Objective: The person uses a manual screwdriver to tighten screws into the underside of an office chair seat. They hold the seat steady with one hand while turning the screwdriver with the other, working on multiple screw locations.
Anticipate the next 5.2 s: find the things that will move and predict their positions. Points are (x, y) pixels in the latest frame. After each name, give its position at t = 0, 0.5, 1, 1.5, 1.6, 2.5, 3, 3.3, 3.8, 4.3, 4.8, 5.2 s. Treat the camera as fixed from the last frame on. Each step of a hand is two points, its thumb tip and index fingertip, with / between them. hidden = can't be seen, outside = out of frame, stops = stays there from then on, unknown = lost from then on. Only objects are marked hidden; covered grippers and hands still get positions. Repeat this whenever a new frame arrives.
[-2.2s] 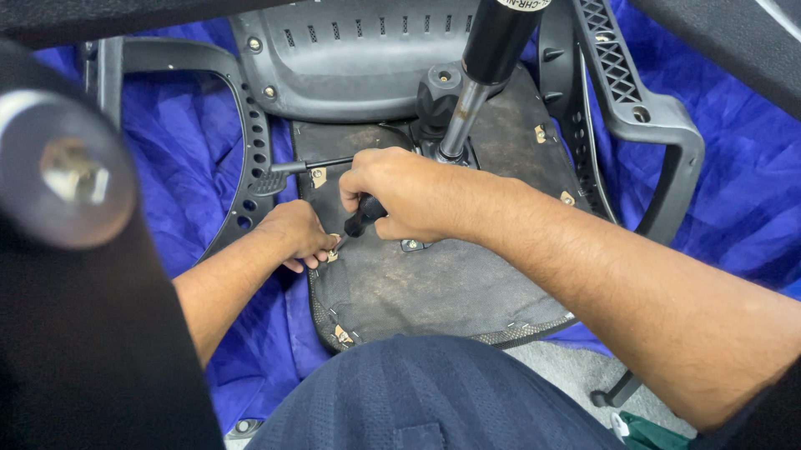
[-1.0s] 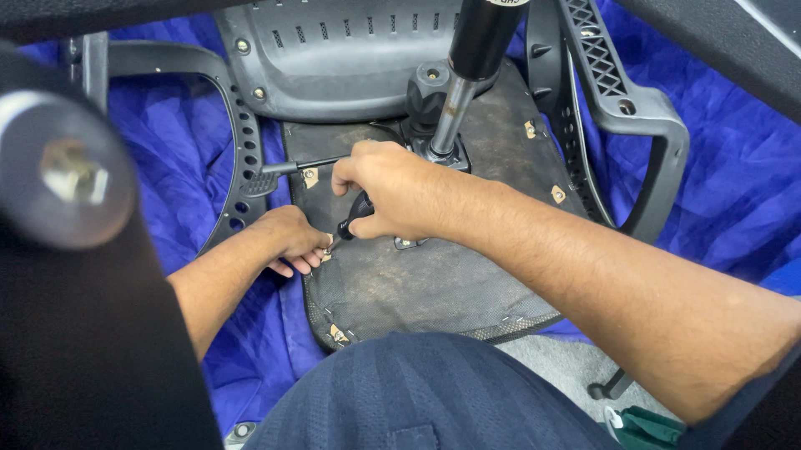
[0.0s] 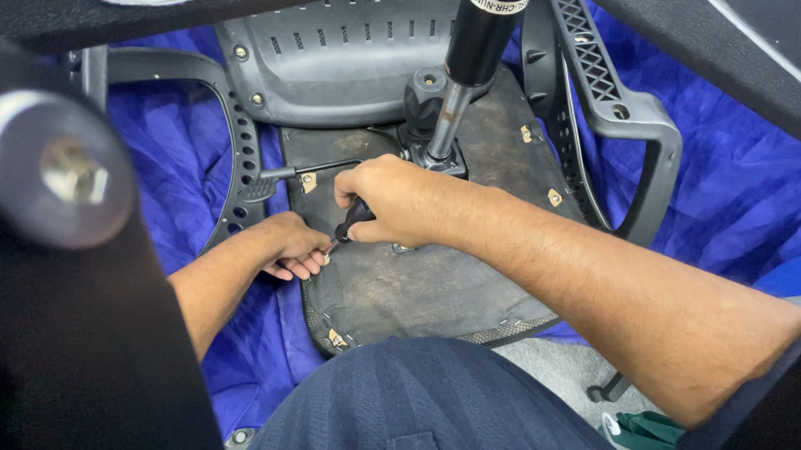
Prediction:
black-handled screwdriver: (349, 222) (335, 214) (333, 210) (334, 206) (334, 206) (321, 207) stops
left hand: (331, 247)/(323, 263) (331, 249)/(320, 263) (329, 244)/(320, 258) (326, 244)/(317, 259) (324, 245)/(313, 256) (328, 259)/(329, 247) stops
right hand: (351, 238)/(349, 204) (335, 226)/(329, 189) (334, 221)/(325, 196) (336, 215)/(309, 176) (336, 215)/(310, 177) (312, 191)/(288, 154) (309, 185)/(294, 148) (307, 184)/(291, 159) (313, 179)/(292, 153) (315, 178)/(297, 151) (315, 181)/(299, 155) (306, 187)/(299, 167)

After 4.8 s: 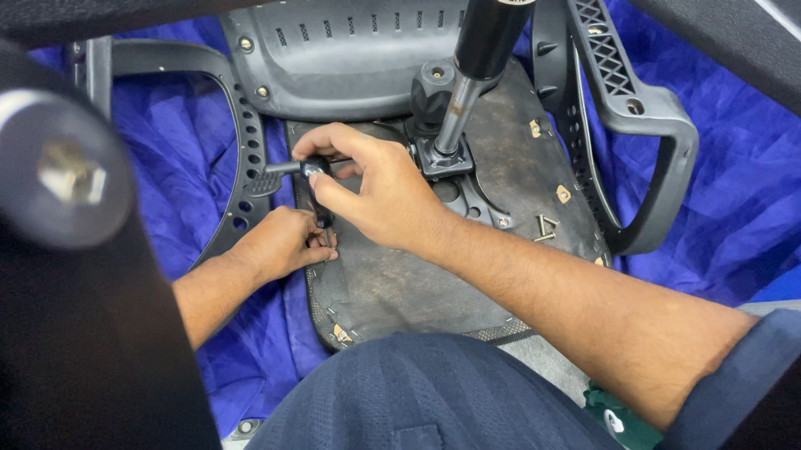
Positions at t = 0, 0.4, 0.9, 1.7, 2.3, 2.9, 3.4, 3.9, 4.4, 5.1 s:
right hand: (317, 180)/(301, 153) (308, 186)/(300, 166) (309, 191)/(301, 169) (312, 185)/(298, 151) (319, 186)/(298, 152) (319, 186)/(302, 157) (315, 193)/(298, 155) (311, 195)/(293, 160) (310, 192)/(292, 140) (309, 204)/(288, 171)

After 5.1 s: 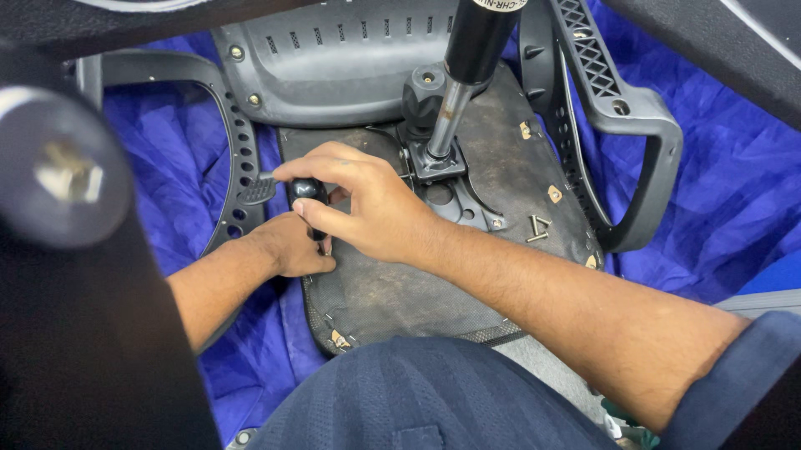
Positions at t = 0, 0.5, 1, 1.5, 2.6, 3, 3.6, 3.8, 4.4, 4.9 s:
right hand: (302, 209)/(280, 177) (307, 204)/(286, 174) (309, 202)/(288, 163) (317, 201)/(281, 167) (311, 220)/(268, 185) (302, 213)/(276, 174) (307, 210)/(276, 167) (306, 217)/(279, 173) (305, 203)/(283, 164) (304, 201)/(281, 166)

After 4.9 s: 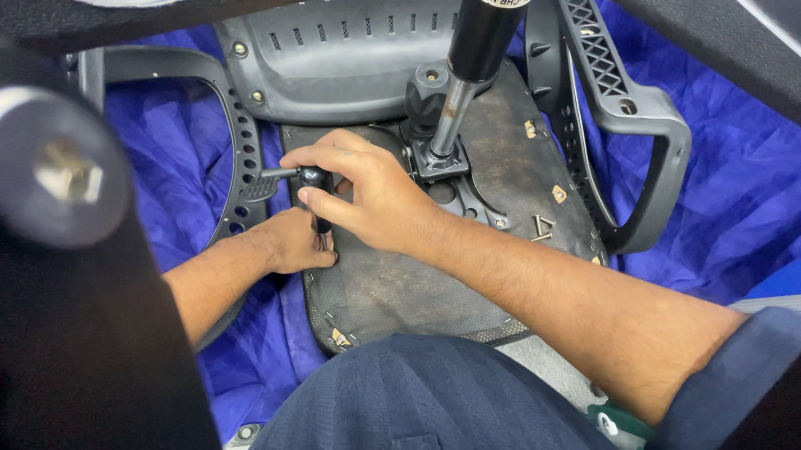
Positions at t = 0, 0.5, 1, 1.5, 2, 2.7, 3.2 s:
right hand: (308, 197)/(286, 163) (326, 198)/(302, 164) (316, 210)/(296, 168) (319, 194)/(287, 159) (317, 190)/(295, 150) (307, 193)/(292, 155) (316, 195)/(294, 169)

